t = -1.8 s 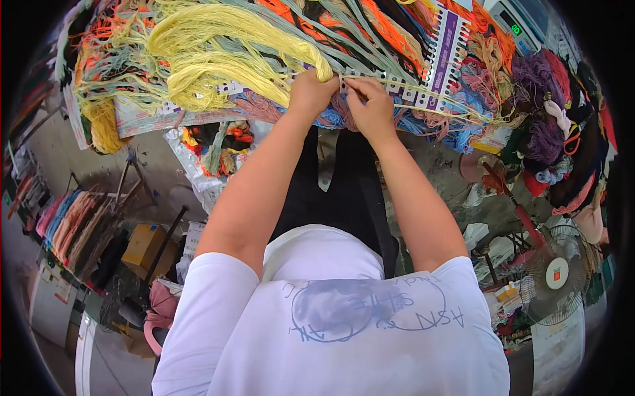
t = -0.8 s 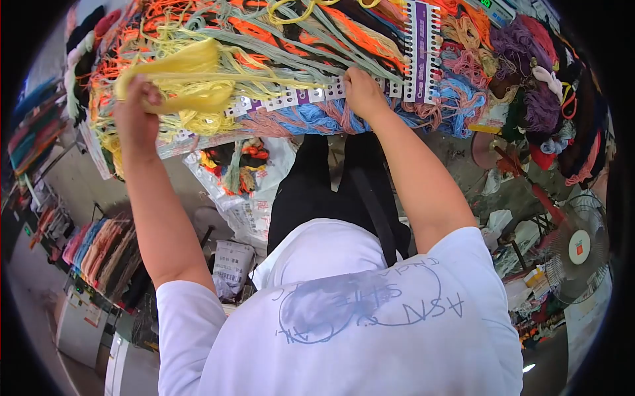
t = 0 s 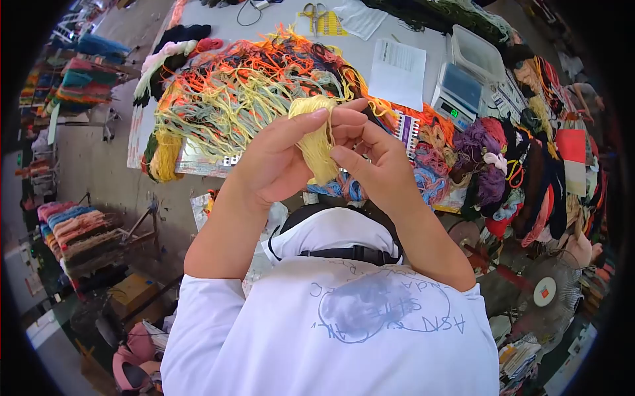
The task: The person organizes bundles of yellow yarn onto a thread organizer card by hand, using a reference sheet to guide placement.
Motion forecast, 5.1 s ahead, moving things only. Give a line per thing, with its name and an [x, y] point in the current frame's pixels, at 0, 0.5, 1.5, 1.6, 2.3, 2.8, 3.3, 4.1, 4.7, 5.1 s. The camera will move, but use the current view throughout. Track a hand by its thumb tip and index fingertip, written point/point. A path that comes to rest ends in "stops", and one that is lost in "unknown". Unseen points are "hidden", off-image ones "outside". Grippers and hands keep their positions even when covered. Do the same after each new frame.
pale yellow yarn bundle: [312, 124] [301, 126] [328, 132] [333, 132] [335, 133] [335, 130] [332, 119] [350, 109] [253, 119] [256, 114]
white and purple thread organizer card: [333, 164] [347, 165] stops
thin bunch of yellow strands: hidden [335, 129] [367, 144] [370, 144] [379, 143] [378, 146] [375, 138] [389, 130] [444, 193] [479, 197]
left hand: [315, 108]/[361, 115] [311, 114]/[345, 111] [352, 139]/[369, 121] [363, 150]/[371, 120] [369, 155]/[374, 121] [367, 151]/[374, 117] [369, 153]/[370, 107] [376, 142]/[380, 99] [191, 92]/[186, 98] [243, 88]/[247, 89]
right hand: [338, 151]/[334, 143] [348, 148]/[343, 140] [372, 162]/[371, 162] [373, 165]/[372, 165] [384, 159]/[383, 157] [376, 167]/[377, 171] [370, 164]/[371, 161] [390, 150]/[391, 147] [506, 214]/[504, 214] [505, 205]/[500, 198]

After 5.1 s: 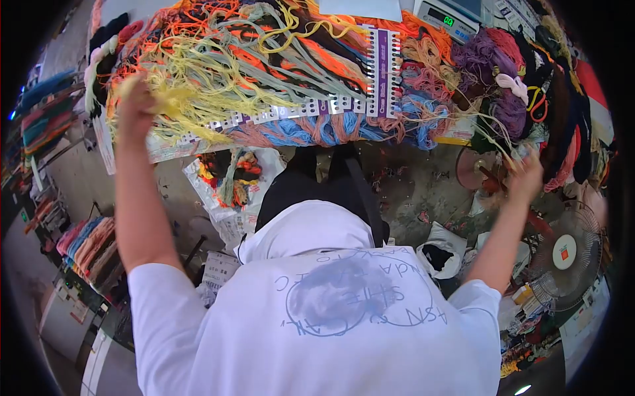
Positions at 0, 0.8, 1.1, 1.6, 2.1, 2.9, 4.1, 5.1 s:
pale yellow yarn bundle: [169, 99] [248, 81] [249, 80] [248, 81] [220, 87] [175, 170] [169, 210] [178, 231]
white and purple thread organizer card: [293, 110] [272, 110] [272, 113] [287, 106] [289, 110] hidden hidden hidden
thin bunch of yellow strands: [494, 137] [376, 111] [373, 111] [367, 96] [285, 101] hidden hidden hidden
thin bunch of yellow strands: hidden hidden hidden hidden hidden [211, 152] [230, 191] [250, 201]
left hand: [141, 82]/[147, 79] [310, 107]/[311, 109] [307, 108]/[307, 109] [278, 100]/[287, 94] [213, 90]/[213, 89] [159, 137]/[236, 119] [140, 212]/[252, 134] [143, 235]/[252, 137]
right hand: [528, 153]/[522, 142] [316, 108]/[318, 103] [318, 112]/[316, 105] [324, 104]/[325, 101] [329, 100]/[330, 97] [228, 175]/[230, 159] [231, 229]/[233, 198] [249, 229]/[258, 210]

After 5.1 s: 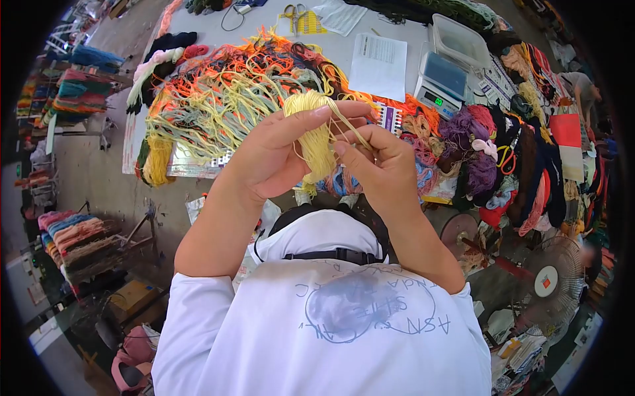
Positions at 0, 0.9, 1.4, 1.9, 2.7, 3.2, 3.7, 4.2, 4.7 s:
pale yellow yarn bundle: [311, 131] [242, 106] [245, 95] [298, 128] [293, 122] [307, 121] [265, 101] [304, 119] [284, 101]
white and purple thread organizer card: hidden [322, 157] [322, 157] [326, 153] [334, 150] [344, 149] [324, 152] stops
thin bunch of yellow strands: [351, 127] [436, 167] [452, 170] [397, 166] [350, 157] [386, 162] hidden hidden hidden
left hand: [323, 106]/[357, 106] [167, 93]/[165, 98] [275, 108]/[278, 106] [348, 161]/[345, 161] [308, 142]/[313, 140] [337, 151]/[334, 152] [261, 88]/[266, 86] [304, 100]/[339, 106] [295, 100]/[322, 99]
right hand: [337, 151]/[339, 148] [511, 182]/[509, 183] [468, 180]/[465, 175] [351, 158]/[352, 159] [361, 163]/[361, 159] [358, 157]/[359, 153] [353, 150]/[354, 148] [324, 135]/[321, 135] [325, 132]/[321, 132]

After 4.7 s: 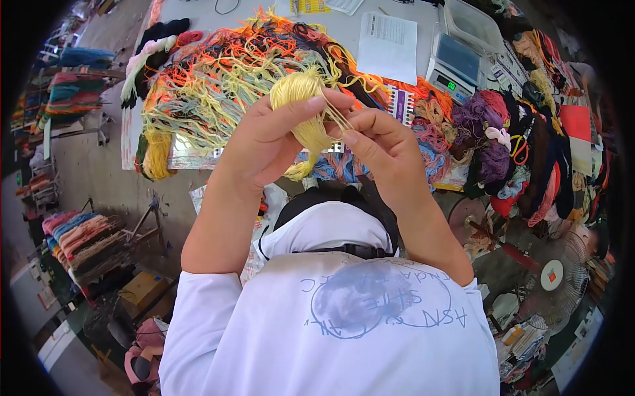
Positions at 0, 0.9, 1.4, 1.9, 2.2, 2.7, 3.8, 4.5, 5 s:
pale yellow yarn bundle: [298, 99] [311, 90] [318, 110] [316, 91] [342, 92] [350, 106] [317, 102] [325, 108] [329, 101]
thin bunch of yellow strands: [337, 115] [352, 112] [364, 109] [360, 104] [381, 110] [396, 122] [412, 139] [405, 136] [411, 138]
left hand: [311, 99]/[343, 95] [341, 107]/[363, 88] [329, 88]/[365, 89] [336, 101]/[356, 87] [374, 118]/[383, 94] [340, 139]/[368, 117] [360, 144]/[357, 144] [362, 144]/[360, 145] [344, 132]/[350, 126]
right hand: [347, 137]/[342, 135] [357, 141]/[350, 136] [350, 119]/[348, 114] [369, 123]/[359, 124] [381, 130]/[373, 129] [418, 143]/[413, 146] [379, 146]/[378, 146] [374, 150]/[372, 145] [378, 146]/[379, 142]

